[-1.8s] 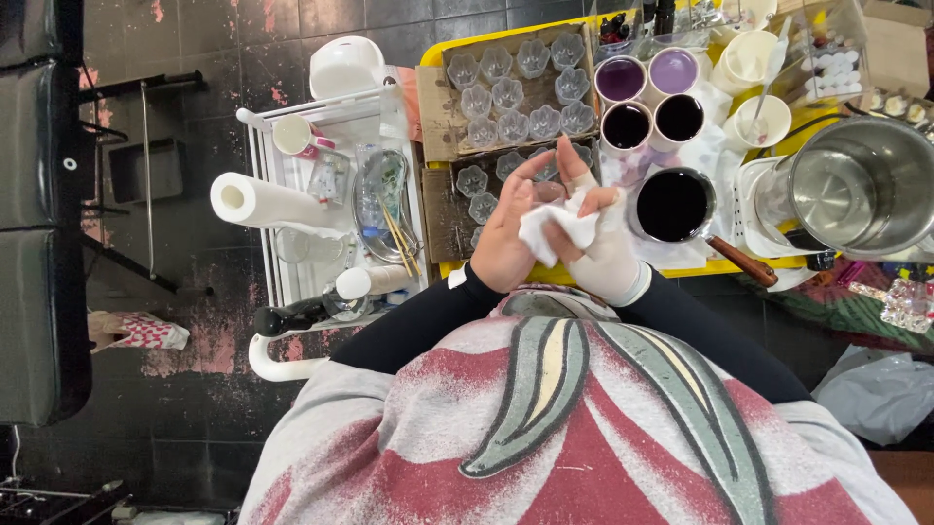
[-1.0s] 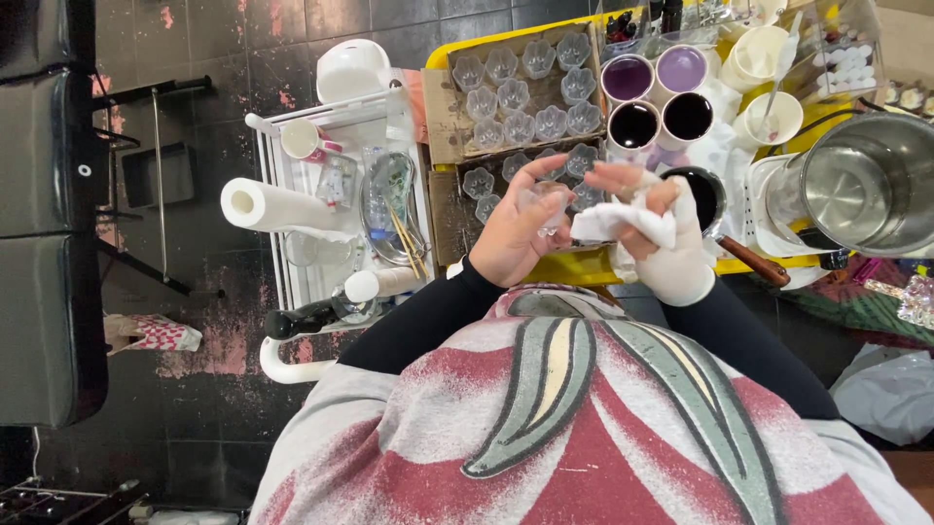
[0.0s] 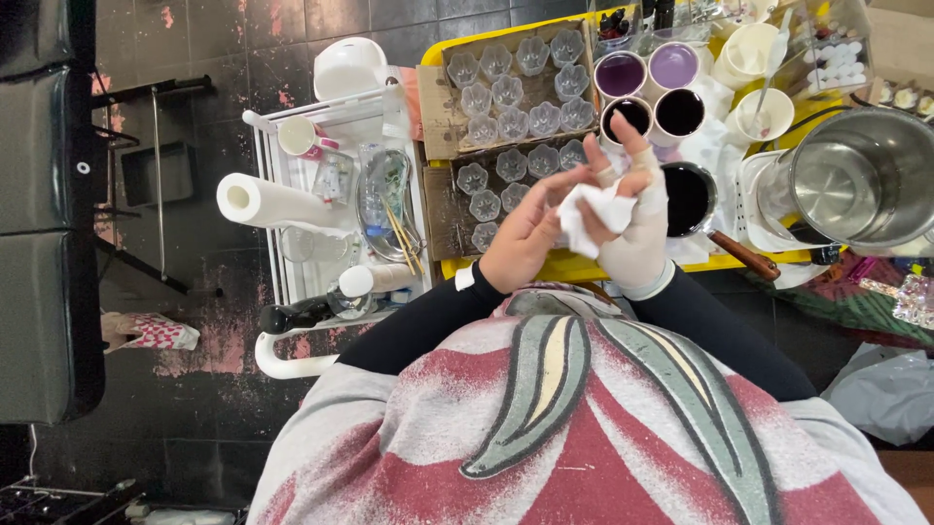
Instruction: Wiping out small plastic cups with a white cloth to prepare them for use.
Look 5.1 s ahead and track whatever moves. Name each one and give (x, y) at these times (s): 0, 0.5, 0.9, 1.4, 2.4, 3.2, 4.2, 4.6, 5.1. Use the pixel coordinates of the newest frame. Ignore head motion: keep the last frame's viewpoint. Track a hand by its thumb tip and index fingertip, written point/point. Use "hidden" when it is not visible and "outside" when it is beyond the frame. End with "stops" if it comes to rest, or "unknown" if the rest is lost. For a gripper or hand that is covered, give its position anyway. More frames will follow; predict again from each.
white cloth: (593, 216) (638, 240) (650, 246) (639, 241) (628, 246) (625, 243) (567, 231) (560, 231) (611, 195)
small clear plastic cup: (562, 209) (547, 187) (550, 65) (529, 30) (522, 84) stops
small clear plastic cup: (506, 92) (506, 92) hidden hidden hidden hidden (558, 189) (546, 188) (557, 199)
left hand: (559, 208)/(582, 173) (570, 216)/(562, 152) (538, 131)/(515, 84) (522, 106)/(501, 66) (491, 127)/(452, 96) (485, 120)/(448, 102) (526, 181)/(568, 151) (514, 173)/(557, 139) (522, 173)/(571, 144)
right hand: (579, 202)/(606, 168) (617, 234)/(659, 220) (641, 238)/(677, 231) (632, 235)/(662, 228) (622, 236)/(650, 230) (616, 237)/(646, 231) (545, 232)/(584, 198) (543, 225)/(578, 207) (604, 170)/(626, 163)

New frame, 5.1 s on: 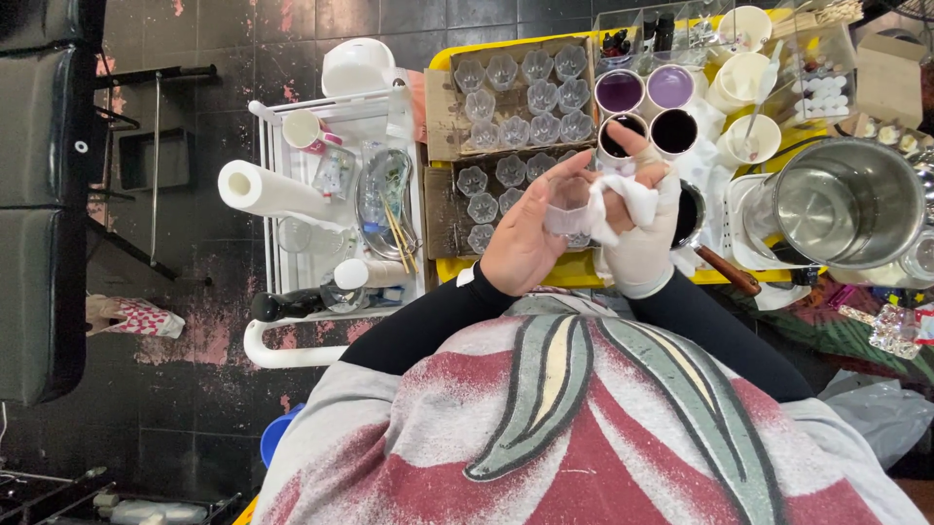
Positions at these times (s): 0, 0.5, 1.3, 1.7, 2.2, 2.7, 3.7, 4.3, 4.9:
white cloth: (619, 206) (578, 251) (577, 236) (588, 245) (578, 239) (576, 245) (593, 221) (576, 253) (588, 257)
small clear plastic cup: (568, 206) (571, 205) (569, 199) (557, 204) (566, 211) (561, 215) hidden (568, 212) (552, 223)
left hand: (534, 178)/(584, 154) (550, 172)/(592, 171) (549, 173)/(589, 150) (516, 159)/(570, 149) (541, 176)/(582, 192) (530, 175)/(586, 197) (545, 183)/(605, 196) (532, 175)/(593, 195) (519, 170)/(572, 195)
right hand: (615, 181)/(636, 176) (559, 241)/(599, 236) (558, 231)/(600, 232) (577, 242)/(613, 220) (560, 229)/(597, 218) (558, 240)/(599, 228) (588, 205)/(599, 205) (551, 247)/(588, 241) (575, 247)/(612, 236)

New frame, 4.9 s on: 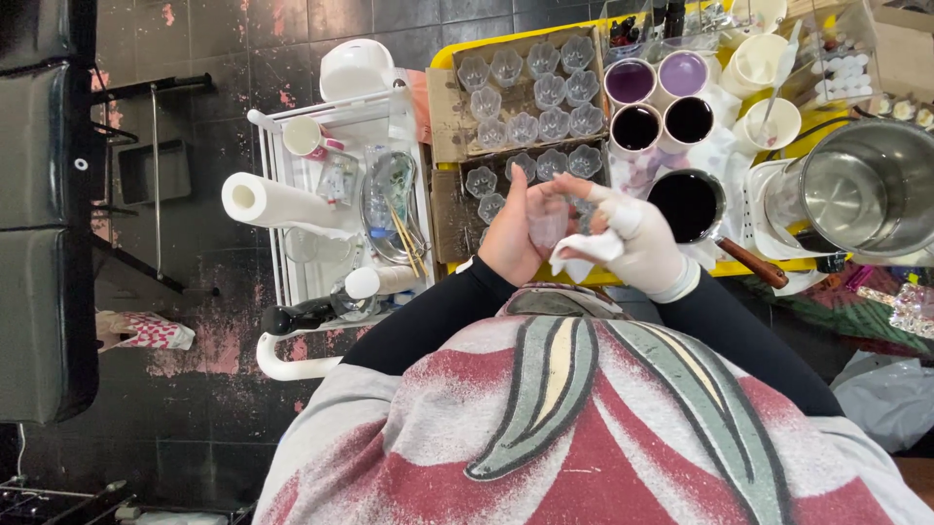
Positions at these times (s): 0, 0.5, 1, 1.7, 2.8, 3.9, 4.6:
white cloth: (584, 252) (592, 213) (574, 235) (614, 219) (597, 236) (624, 221) (619, 244)
small clear plastic cup: (547, 219) (560, 220) (561, 203) (558, 221) (516, 98) (536, 103) (536, 103)
left hand: (511, 167)/(566, 190) (537, 179)/(581, 203) (533, 178)/(573, 190) (515, 193)/(579, 199) (525, 119)/(503, 75) (515, 143)/(482, 115) (507, 113)/(467, 85)
right hand: (571, 244)/(607, 230) (574, 200)/(595, 205) (548, 227)/(571, 223) (605, 204)/(625, 200) (647, 249)/(611, 236) (642, 193)/(630, 183) (635, 225)/(627, 217)

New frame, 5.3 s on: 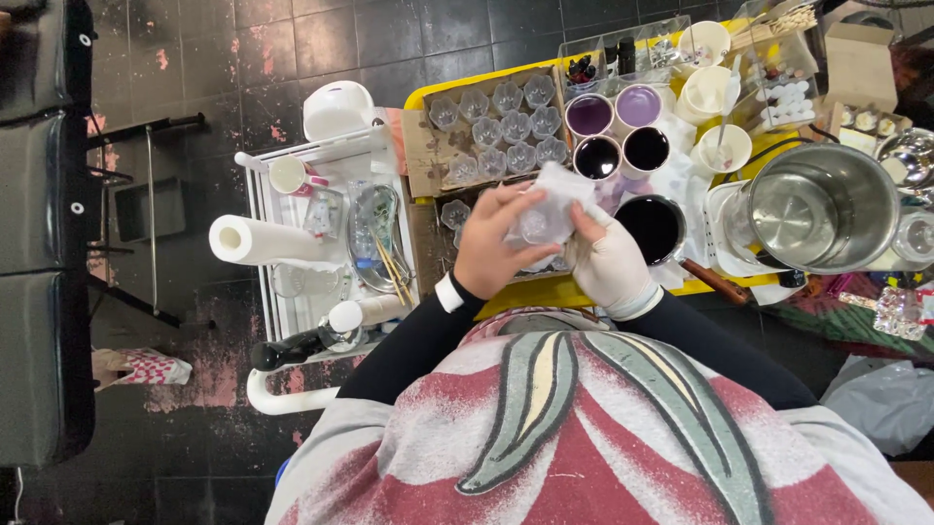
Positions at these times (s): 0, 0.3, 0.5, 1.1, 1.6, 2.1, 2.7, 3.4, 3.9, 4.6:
white cloth: (566, 197) (565, 206) (550, 218) (552, 229) (561, 210) (513, 228) (495, 220) (517, 206) (511, 215) (521, 226)
small clear plastic cup: (537, 222) (525, 206) (523, 208) (518, 223) (503, 210) (491, 204) hidden hidden hidden (467, 206)
left hand: (556, 250)/(541, 191) (539, 222)/(502, 174) (536, 225)/(525, 180) (513, 219)/(531, 190) (516, 227)/(480, 170) (457, 199)/(504, 183) (485, 192)/(516, 185) (439, 182)/(513, 175) (498, 193)/(520, 170) (404, 193)/(473, 164)
right hand: (583, 204)/(558, 191) (571, 223)/(549, 206) (552, 251)/(545, 215) (552, 256)/(530, 245) (590, 221)/(577, 218) (506, 298)/(502, 239) (530, 243)/(496, 228) (541, 233)/(533, 196) (522, 254)/(503, 231) (547, 257)/(521, 240)

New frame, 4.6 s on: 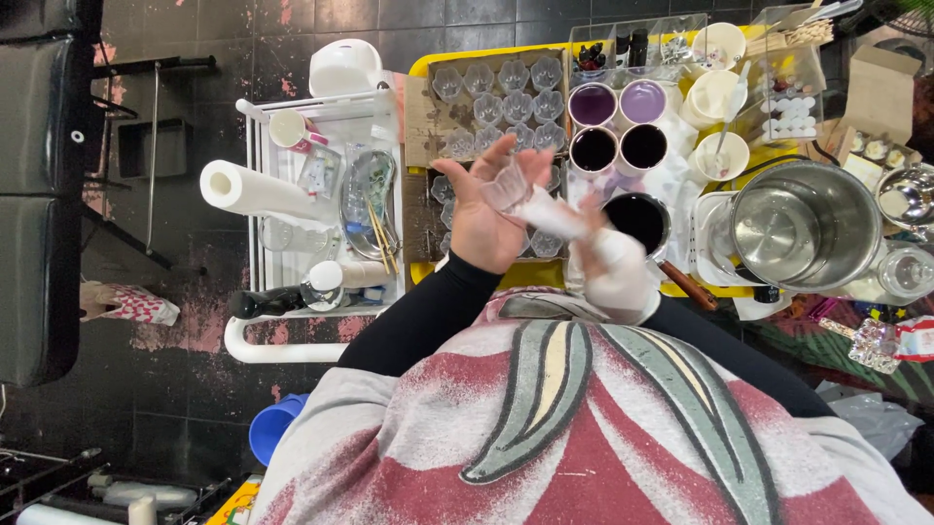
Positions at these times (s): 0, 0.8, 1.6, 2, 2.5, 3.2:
white cloth: (552, 216) (542, 235) (589, 263) (592, 248) (598, 236) (599, 251)
small clear plastic cup: (505, 187) (528, 191) (545, 216) (552, 227) (447, 140) (456, 114)
left hand: (435, 166)/(510, 144) (488, 188)/(546, 136) (581, 275)/(590, 214) (578, 256)/(566, 190) (476, 146)/(435, 123) (472, 126)/(436, 100)
right hand: (572, 250)/(550, 230) (566, 265)/(537, 249) (600, 217)/(562, 214) (602, 234)/(583, 216) (625, 232)/(610, 215) (628, 239)/(609, 225)

